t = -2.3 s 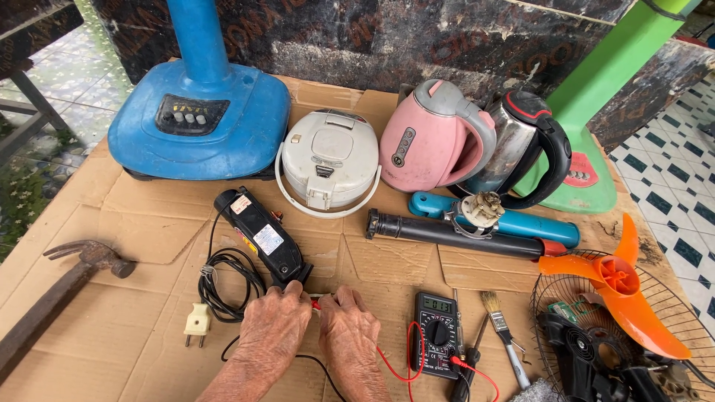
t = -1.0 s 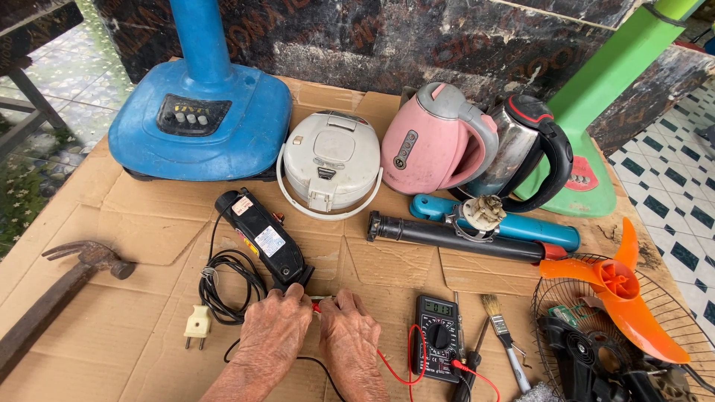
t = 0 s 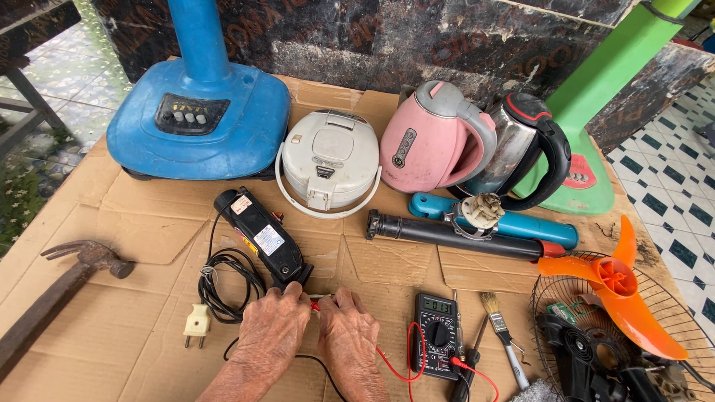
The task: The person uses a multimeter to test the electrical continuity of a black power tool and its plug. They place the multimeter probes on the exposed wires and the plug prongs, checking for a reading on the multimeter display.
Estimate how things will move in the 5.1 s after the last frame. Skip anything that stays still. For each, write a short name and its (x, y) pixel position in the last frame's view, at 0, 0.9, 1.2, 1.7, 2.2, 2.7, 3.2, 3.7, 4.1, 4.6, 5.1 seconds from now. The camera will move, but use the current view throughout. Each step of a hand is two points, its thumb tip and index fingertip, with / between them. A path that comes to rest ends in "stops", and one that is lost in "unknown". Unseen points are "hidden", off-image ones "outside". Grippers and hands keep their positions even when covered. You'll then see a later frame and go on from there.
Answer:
red multimeter probe: (323, 308) (330, 310) (341, 306) (361, 309) stops
left hand: (290, 315)/(295, 313) (273, 324)/(279, 313) (277, 324)/(286, 309) (277, 317)/(289, 306) (280, 315)/(291, 305) (280, 317)/(291, 307) stops
right hand: (335, 324)/(328, 317) (330, 311)/(326, 307) (338, 304)/(336, 300) (360, 310)/(356, 307) (357, 308)/(354, 305) (356, 315)/(355, 316) (355, 311)/(354, 312) stops

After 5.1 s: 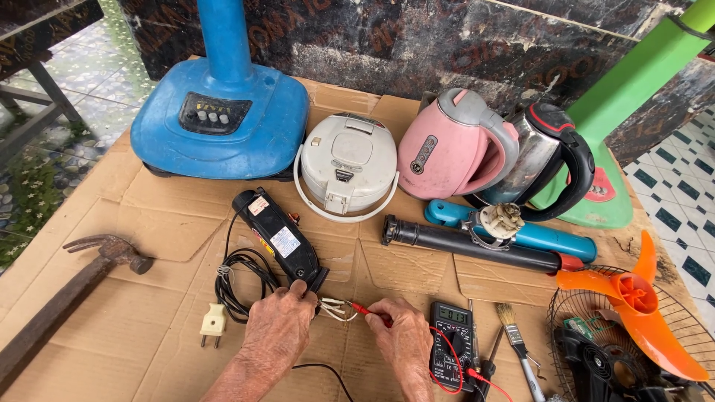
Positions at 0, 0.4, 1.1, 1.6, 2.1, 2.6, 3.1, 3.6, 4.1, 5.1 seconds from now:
black multimeter probe: hidden hidden (313, 311) (314, 309) (314, 309) (314, 309) (314, 310) (325, 322) (336, 334) (341, 329)
left hand: (289, 324)/(302, 312) (288, 324)/(301, 314) (289, 323)/(303, 311) (288, 320)/(302, 312) (288, 322)/(303, 311) (289, 320)/(303, 313) (289, 320)/(303, 312) (302, 345)/(313, 329) (330, 347)/(328, 343) (337, 337)/(335, 332)
right hand: (370, 318)/(367, 316) (369, 319)/(367, 318) (369, 320)/(368, 321) (369, 321)/(368, 322) (369, 321)/(370, 324) (368, 321)/(370, 323) (368, 322)/(369, 324) (367, 321)/(370, 325) (379, 323)/(378, 325) (374, 313)/(373, 317)

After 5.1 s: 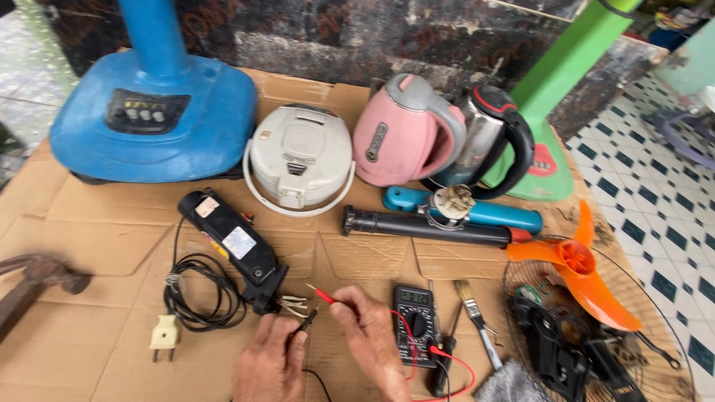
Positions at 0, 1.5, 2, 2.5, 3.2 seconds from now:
red multimeter probe: (336, 304) (413, 282) (459, 260) (448, 272) (448, 272)
black multimeter probe: (304, 325) (405, 288) (381, 294) stops
grey cloth: (509, 384) (509, 384) (509, 384) (509, 384) outside
left hand: (300, 334)/(298, 329) (360, 399)/outside (347, 400)/outside outside/(281, 395) outside
right hand: (334, 306)/(333, 310) (410, 293)/(404, 302) (460, 268)/(463, 268) (444, 309)/(447, 283) (512, 401)/(517, 383)

